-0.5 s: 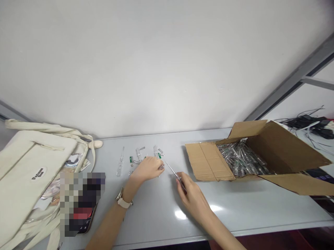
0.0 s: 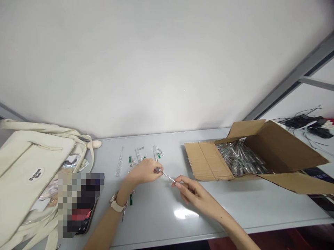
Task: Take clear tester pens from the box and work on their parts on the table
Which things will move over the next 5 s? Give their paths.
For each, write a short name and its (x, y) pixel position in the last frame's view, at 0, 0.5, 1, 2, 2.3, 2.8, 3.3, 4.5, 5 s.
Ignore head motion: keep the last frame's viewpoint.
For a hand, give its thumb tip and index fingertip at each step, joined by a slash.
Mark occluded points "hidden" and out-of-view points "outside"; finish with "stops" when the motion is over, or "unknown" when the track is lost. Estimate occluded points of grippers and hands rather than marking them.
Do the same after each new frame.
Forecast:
clear tester pen: (157, 170) (158, 173) (159, 169) (160, 171) (160, 172) (160, 170) (161, 168) (162, 170) (164, 172)
clear tester pen: (176, 183) (179, 186) (179, 181) (180, 181) (179, 182) (179, 180) (178, 180) (188, 168) (192, 172)
left hand: (160, 171)/(154, 178) (157, 173)/(158, 178) (159, 168)/(159, 173) (161, 170)/(159, 174) (159, 171)/(159, 175) (159, 170)/(158, 175) (160, 168)/(161, 173) (162, 168)/(160, 172) (165, 172)/(161, 176)
right hand: (177, 183)/(174, 187) (179, 180)/(177, 195) (179, 177)/(180, 190) (180, 178)/(180, 190) (179, 178)/(179, 190) (179, 181)/(180, 190) (178, 179)/(179, 188) (184, 178)/(177, 169) (168, 175)/(169, 180)

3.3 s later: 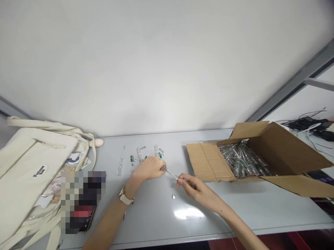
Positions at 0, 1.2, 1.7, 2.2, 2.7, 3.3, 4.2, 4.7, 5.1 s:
clear tester pen: (163, 168) (163, 170) (165, 172) (163, 169) (167, 168) (169, 166) (168, 166) (162, 162) (161, 161)
clear tester pen: (180, 181) (190, 168) (194, 173) stops
left hand: (162, 168)/(162, 173) (163, 168)/(161, 172) (166, 172)/(162, 176) (162, 167)/(159, 172) (165, 169)/(167, 170) (162, 165)/(167, 170) (163, 164)/(170, 165) (156, 159)/(166, 160) (154, 157)/(164, 158)
right hand: (180, 179)/(181, 188) (186, 178)/(179, 170) (170, 175)/(170, 180) (175, 174)/(174, 176) (176, 169)/(177, 173) (173, 171)/(172, 167) (173, 172)/(172, 168) (173, 172)/(172, 170) (175, 170)/(173, 172)

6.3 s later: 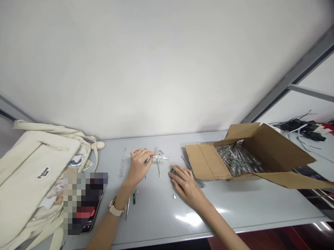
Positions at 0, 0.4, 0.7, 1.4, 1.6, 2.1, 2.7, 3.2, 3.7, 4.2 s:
clear tester pen: (157, 157) (157, 158) (157, 158) (157, 158) (157, 158) (157, 158) (158, 159) (168, 160) (170, 160) (173, 165)
small green circuit board: (172, 170) (173, 170) (173, 166) (172, 160) (172, 160) (172, 160) (172, 160) (172, 160) (172, 160) hidden
left hand: (151, 156)/(156, 156) (151, 157)/(156, 157) (151, 157)/(156, 157) (150, 157)/(156, 157) (151, 157)/(156, 157) (150, 157)/(156, 157) (157, 159)/(159, 156) (168, 163)/(168, 166) (171, 164)/(169, 168) (173, 164)/(172, 167)
right hand: (175, 181)/(168, 175) (176, 182)/(169, 171) (175, 178)/(171, 163) (174, 194)/(180, 195) (174, 193)/(176, 197) (172, 169)/(173, 172) (175, 166)/(175, 170) (175, 166)/(176, 158) (176, 166)/(175, 158) (178, 167)/(176, 157)

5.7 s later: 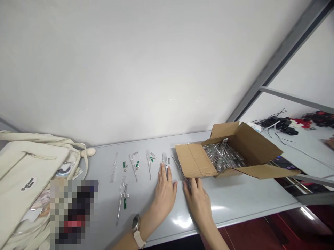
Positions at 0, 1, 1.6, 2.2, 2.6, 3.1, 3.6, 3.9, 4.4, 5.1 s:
clear tester pen: (182, 174) (170, 177) (166, 176) (167, 173) (166, 171) (155, 179) (152, 176) (152, 177) (152, 168) (154, 168)
clear tester pen: hidden hidden hidden hidden (214, 152) (172, 195) (167, 198) (168, 198) (173, 195) (175, 196)
left hand: (174, 181)/(170, 167) (175, 175)/(175, 173) (173, 175)/(170, 179) (174, 173)/(170, 176) (167, 165)/(170, 171) (150, 160)/(146, 172) (146, 159)/(144, 170) (147, 160)/(145, 171) (153, 159)/(152, 168) (156, 159)/(156, 167)
right hand: (186, 182)/(188, 181) (175, 193)/(173, 186) (219, 153)/(216, 155) (221, 152)/(222, 151) (218, 156)/(214, 157) (169, 195)/(171, 207) (167, 196)/(167, 213) (168, 193)/(169, 211) (174, 191)/(175, 206) (176, 192)/(181, 204)

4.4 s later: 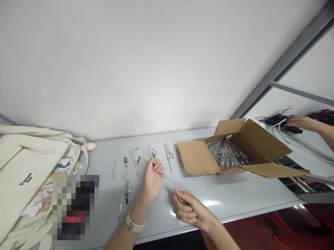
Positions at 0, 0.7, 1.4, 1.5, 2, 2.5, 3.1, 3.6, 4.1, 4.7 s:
clear tester pen: (155, 165) (157, 165) (155, 165) (155, 164) (155, 165) (152, 164) (149, 164) (148, 162) (148, 162) (145, 162)
clear tester pen: (175, 192) (177, 192) (176, 191) (176, 191) (176, 191) (173, 190) (174, 189) (174, 184) (173, 182) (170, 183)
left hand: (155, 155)/(154, 164) (158, 156)/(158, 163) (157, 156)/(156, 164) (157, 156)/(155, 163) (158, 156)/(155, 162) (155, 156)/(153, 164) (153, 156)/(152, 164) (153, 156)/(153, 161) (154, 155)/(151, 160) (151, 156)/(148, 161)
right hand: (176, 187)/(177, 202) (178, 189)/(183, 201) (176, 187)/(183, 201) (175, 187)/(182, 200) (176, 187)/(183, 201) (172, 187)/(180, 202) (172, 189)/(175, 198) (173, 180)/(176, 195) (174, 180)/(177, 193) (168, 181)/(173, 190)

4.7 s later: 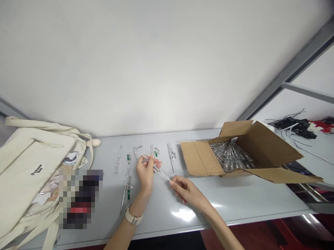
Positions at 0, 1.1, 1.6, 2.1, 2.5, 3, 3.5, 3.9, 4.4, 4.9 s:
clear tester pen: (148, 160) (148, 163) (145, 171) (144, 173) (146, 180) (140, 183) (133, 181) (155, 202) (167, 192) (166, 192)
clear tester pen: (172, 182) (173, 184) (174, 187) (179, 178) (179, 180) (180, 180) (186, 176) (184, 181) (183, 182) (167, 187)
left hand: (154, 154)/(151, 159) (154, 156)/(150, 161) (152, 168)/(151, 171) (148, 172)/(154, 175) (152, 181)/(157, 178) (144, 180)/(148, 176) (134, 177)/(138, 173) (153, 194)/(160, 187) (162, 198)/(176, 191) (156, 195)/(151, 180)
right hand: (170, 180)/(174, 190) (173, 184)/(175, 189) (177, 189)/(173, 181) (183, 184)/(180, 172) (183, 186)/(179, 174) (183, 185)/(179, 174) (189, 183)/(186, 173) (185, 186)/(184, 181) (185, 187)/(183, 182) (167, 186)/(168, 176)

